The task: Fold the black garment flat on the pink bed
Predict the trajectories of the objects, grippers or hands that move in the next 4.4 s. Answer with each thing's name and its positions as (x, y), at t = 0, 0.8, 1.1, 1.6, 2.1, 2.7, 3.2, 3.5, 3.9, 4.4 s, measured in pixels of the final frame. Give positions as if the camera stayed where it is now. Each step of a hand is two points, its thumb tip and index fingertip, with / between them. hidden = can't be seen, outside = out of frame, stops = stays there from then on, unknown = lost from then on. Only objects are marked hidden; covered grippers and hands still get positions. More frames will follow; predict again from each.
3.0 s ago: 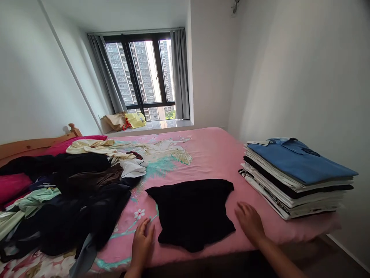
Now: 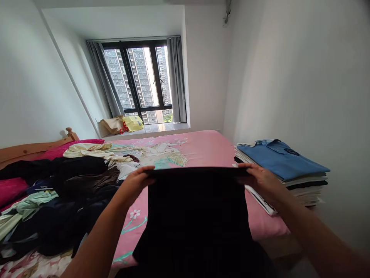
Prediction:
black short-sleeved top: (198, 220) (193, 205) (193, 205) (193, 203) (185, 205) (175, 207) (174, 206) (174, 205) (178, 197) (180, 193)
left hand: (149, 174)/(151, 169) (152, 223)/(154, 218) (155, 216)/(155, 217) (153, 215)/(150, 219) unknown
right hand: (247, 169)/(241, 167) (226, 254)/(219, 248) (226, 229)/(224, 228) (219, 240)/(220, 249) unknown

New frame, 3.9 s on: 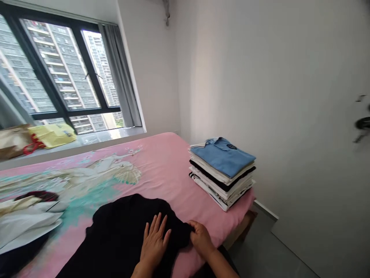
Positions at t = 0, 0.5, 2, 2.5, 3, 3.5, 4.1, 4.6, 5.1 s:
black short-sleeved top: (123, 246) (127, 235) (113, 264) (114, 272) (113, 273) (116, 273) (115, 273) (116, 273) (122, 261)
right hand: (188, 231)/(181, 225) (188, 231)/(183, 227) (185, 258)/(182, 248) (194, 257)/(188, 253) (173, 262)/(174, 249) (185, 277)/(180, 272) (186, 270)/(188, 252) (195, 265)/(203, 248) (198, 267)/(204, 249)

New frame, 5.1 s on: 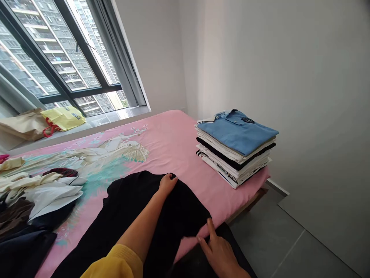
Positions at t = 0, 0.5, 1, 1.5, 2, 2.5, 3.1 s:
black short-sleeved top: (133, 228) (132, 227) (129, 231) (129, 233) (132, 237) (133, 239) (138, 240)
right hand: (203, 235)/(209, 219) (207, 235)/(210, 218) (212, 222)/(210, 212) (203, 207)/(207, 214) (206, 206)/(207, 207) (203, 205)/(206, 207) (193, 200)/(199, 202)

